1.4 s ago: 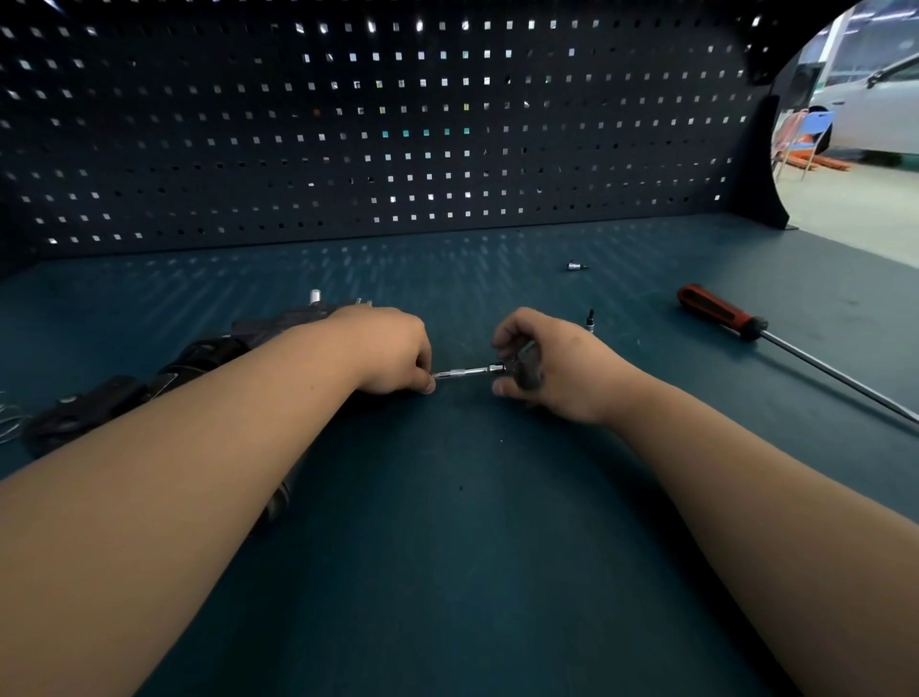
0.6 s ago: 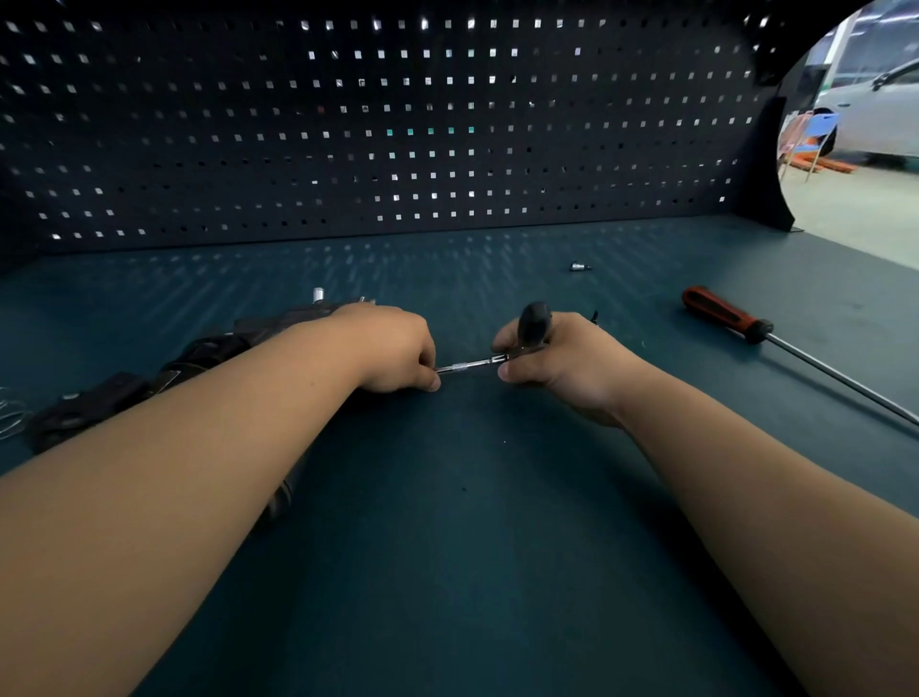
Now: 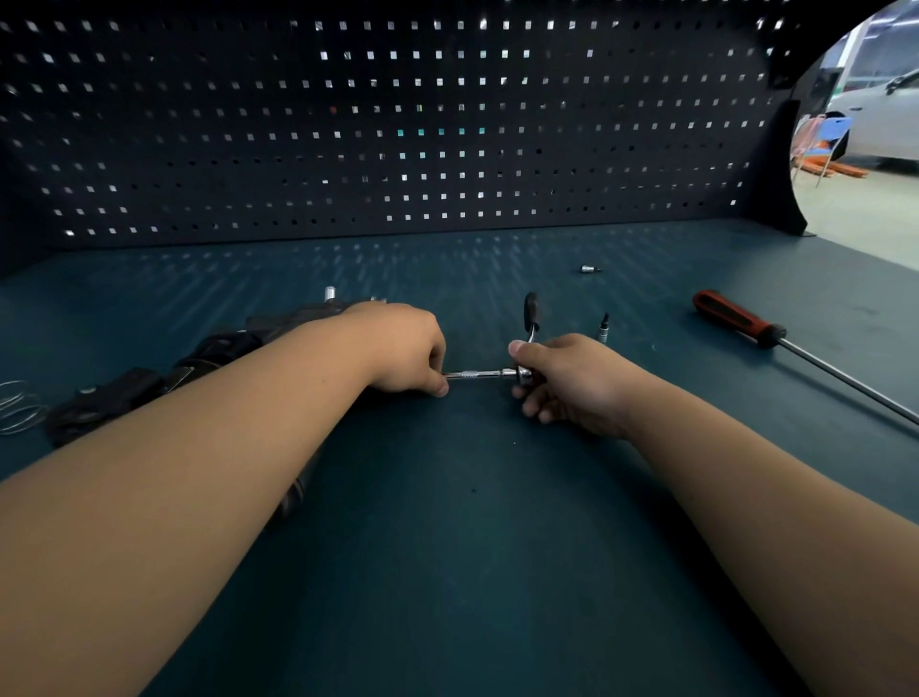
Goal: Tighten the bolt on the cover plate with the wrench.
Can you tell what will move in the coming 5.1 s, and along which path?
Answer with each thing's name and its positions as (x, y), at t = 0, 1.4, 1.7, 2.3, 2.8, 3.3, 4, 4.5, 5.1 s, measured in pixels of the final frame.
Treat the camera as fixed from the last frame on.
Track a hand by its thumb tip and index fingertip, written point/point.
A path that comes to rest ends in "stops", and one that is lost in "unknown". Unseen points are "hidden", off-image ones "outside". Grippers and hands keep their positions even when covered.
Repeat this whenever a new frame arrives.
black-handled ratchet wrench with extension bar: (526, 369) (525, 351) (525, 361) (523, 347) (528, 357) (524, 365) (523, 366) (526, 362) (523, 370)
left hand: (449, 384)/(423, 376) (434, 381)/(415, 373) (435, 375)/(417, 370) (434, 383)/(416, 374) (452, 320)/(430, 353) (446, 374)/(425, 371) (445, 376)/(427, 374) (445, 369)/(426, 369) (446, 379)/(420, 373)
right hand: (506, 345)/(515, 376) (502, 364)/(510, 380) (503, 381)/(497, 368) (509, 361)/(514, 372) (506, 378)/(504, 360) (506, 344)/(526, 382) (507, 335)/(521, 378) (506, 376)/(505, 335) (505, 346)/(521, 383)

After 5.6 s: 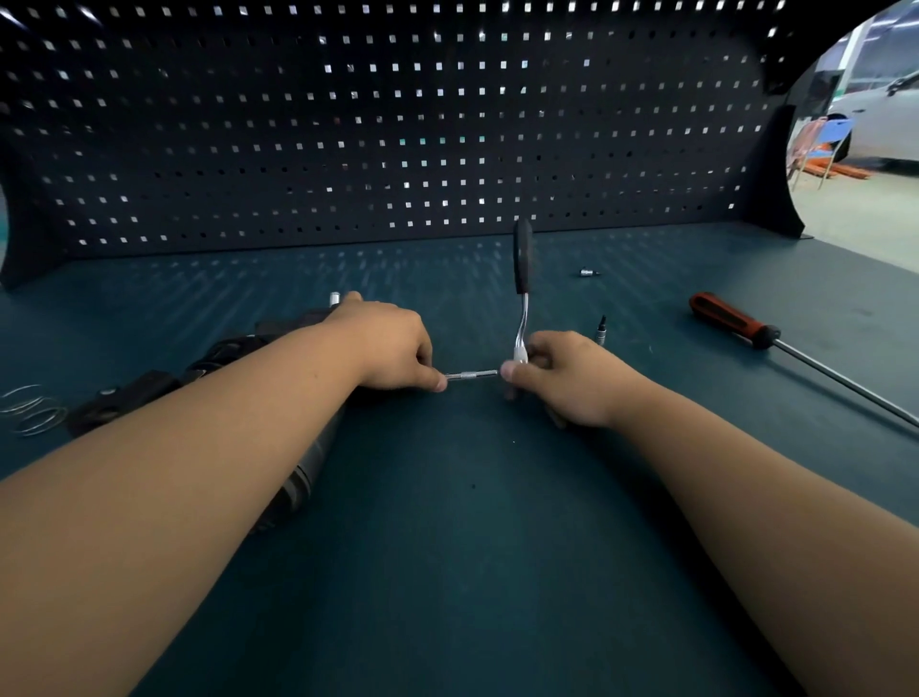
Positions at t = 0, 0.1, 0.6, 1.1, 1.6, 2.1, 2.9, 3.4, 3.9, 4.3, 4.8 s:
black-handled ratchet wrench with extension bar: (520, 351) (516, 371) (519, 353) (514, 365) (527, 384) (519, 364) (528, 345) stops
left hand: (449, 377)/(420, 374) (446, 385)/(416, 376) (455, 324)/(434, 357) (446, 384)/(427, 373) (444, 359)/(434, 369) (443, 377)/(430, 376) (448, 388)/(421, 381) (451, 377)/(420, 377) (455, 311)/(437, 344) (388, 300)/(389, 285) (376, 311)/(377, 305)
right hand: (498, 359)/(516, 376) (501, 346)/(528, 400) (504, 384)/(506, 380) (498, 333)/(530, 406) (508, 401)/(482, 369) (506, 339)/(521, 380) (508, 348)/(521, 376) (502, 362)/(510, 362) (505, 353)/(519, 376) (504, 342)/(528, 380) (504, 355)/(518, 382)

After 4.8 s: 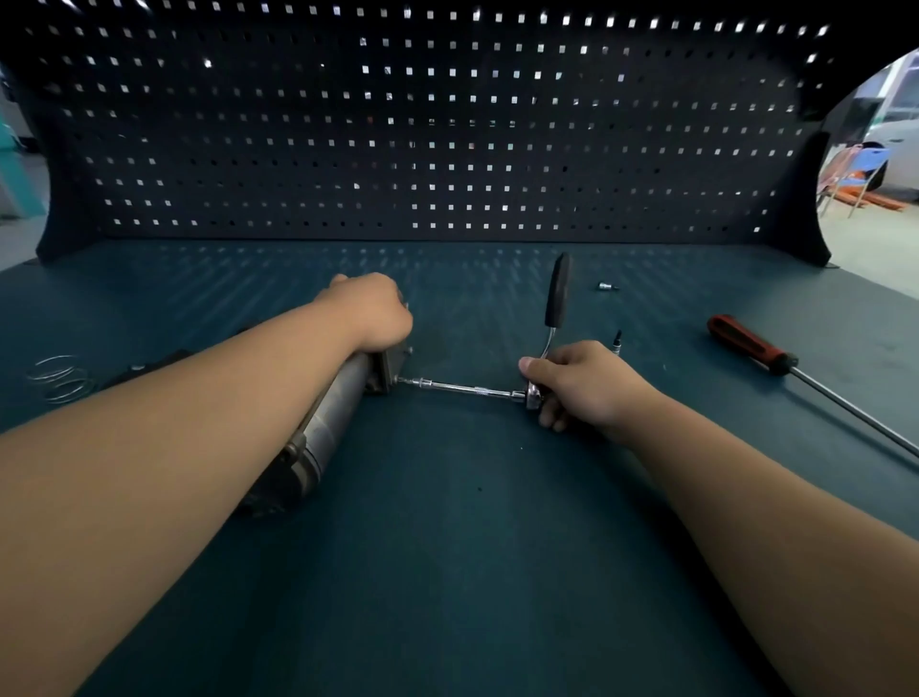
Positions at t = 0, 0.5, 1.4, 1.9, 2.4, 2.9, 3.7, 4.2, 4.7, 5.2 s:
black-handled ratchet wrench with extension bar: (544, 354) (605, 306) (580, 315) (571, 349) (558, 327) (573, 304) (571, 310) (572, 322) (565, 331) (570, 316)
left hand: (396, 309)/(397, 303) (431, 341)/(425, 306) (440, 334)/(437, 313) (445, 341)/(449, 326) (480, 334)/(476, 329) (483, 322)/(463, 339) (483, 321)/(464, 338) (487, 330)/(468, 329) (486, 328)/(465, 342) (487, 324)/(460, 339)
right hand: (518, 362)/(531, 390) (583, 304)/(582, 338) (555, 317)/(558, 338) (549, 329)/(523, 313) (544, 290)/(539, 323) (558, 320)/(551, 308) (561, 316)/(555, 342) (554, 331)/(549, 321) (562, 307)/(560, 351) (549, 325)/(549, 311)

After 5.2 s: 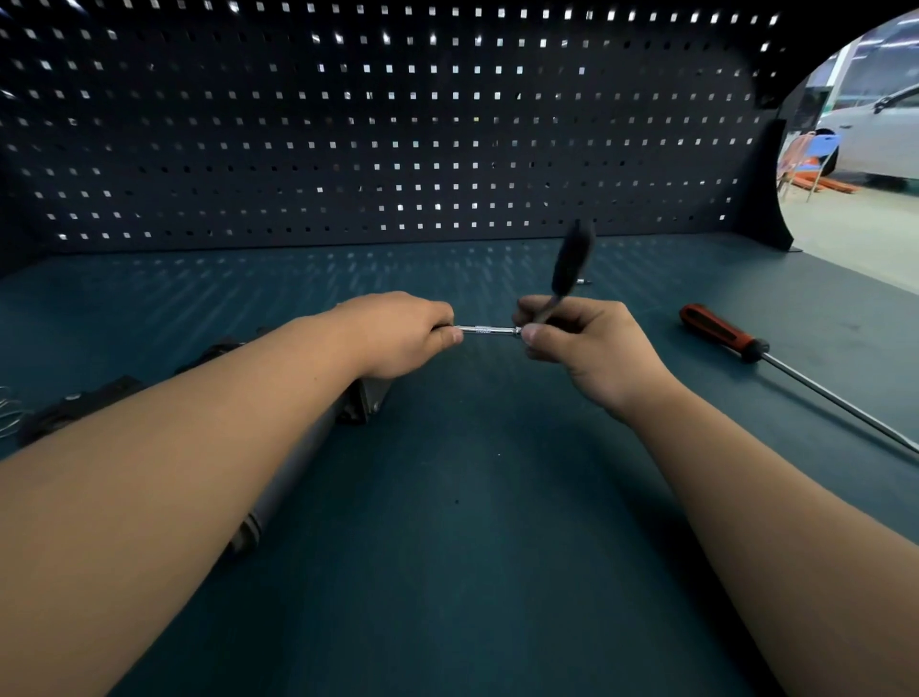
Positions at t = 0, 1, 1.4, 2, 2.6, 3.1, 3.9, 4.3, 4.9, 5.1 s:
left hand: (458, 327)/(431, 344) (459, 324)/(434, 341) (395, 318)/(410, 328) (452, 329)/(448, 331) (453, 327)/(444, 333) (456, 335)/(435, 345) (456, 336)/(430, 346) (462, 337)/(427, 349) stops
right hand: (520, 325)/(518, 310) (516, 337)/(512, 310) (531, 297)/(526, 343) (525, 308)/(519, 332) (518, 327)/(522, 319) (524, 306)/(528, 348) (526, 310)/(523, 345) (523, 315)/(525, 338) (522, 313)/(525, 348) (521, 316)/(524, 339)

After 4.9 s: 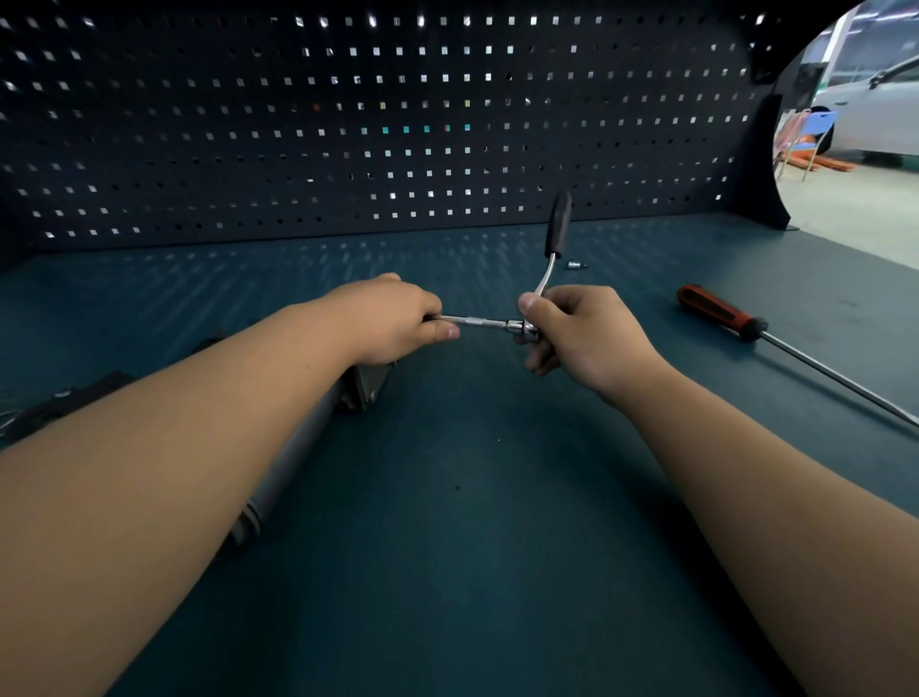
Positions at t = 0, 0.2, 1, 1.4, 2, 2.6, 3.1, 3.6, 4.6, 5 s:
left hand: (458, 326)/(421, 337) (461, 321)/(424, 336) (457, 309)/(420, 330) (458, 313)/(426, 328) (456, 310)/(428, 331) (457, 317)/(418, 337) (457, 314)/(422, 336) (453, 308)/(423, 335) (453, 312)/(433, 322) (455, 315)/(432, 326)
right hand: (519, 296)/(523, 332) (518, 300)/(522, 323) (516, 312)/(516, 312) (521, 294)/(523, 329) (522, 294)/(519, 315) (521, 301)/(518, 323) (520, 302)/(521, 331) (523, 289)/(522, 326) (517, 298)/(518, 300) (518, 300)/(518, 296)

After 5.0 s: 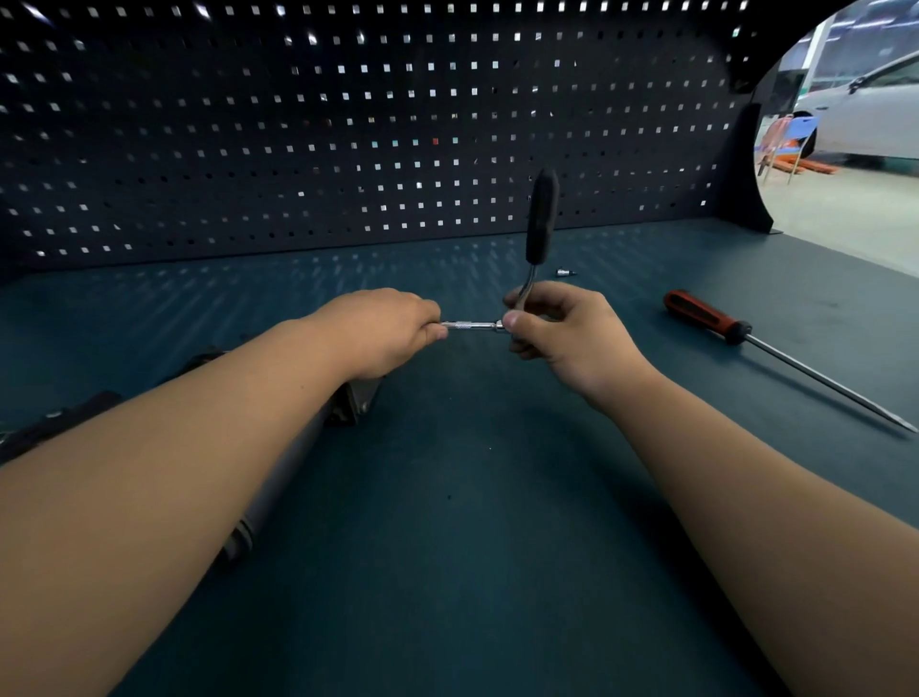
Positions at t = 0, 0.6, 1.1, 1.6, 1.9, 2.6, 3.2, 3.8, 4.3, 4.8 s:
left hand: (445, 326)/(422, 337) (445, 322)/(414, 342) (446, 323)/(414, 344) (443, 322)/(420, 342) (450, 335)/(418, 346) (445, 323)/(422, 338) (449, 326)/(416, 341) (446, 323)/(414, 340) (447, 326)/(414, 341) (403, 261)/(415, 322)
right hand: (506, 311)/(506, 306) (509, 309)/(507, 315) (507, 315)/(508, 316) (506, 326)/(505, 319) (510, 313)/(510, 338) (502, 329)/(504, 322) (497, 307)/(493, 295) (495, 308)/(492, 301) (496, 306)/(492, 300) (500, 308)/(497, 320)

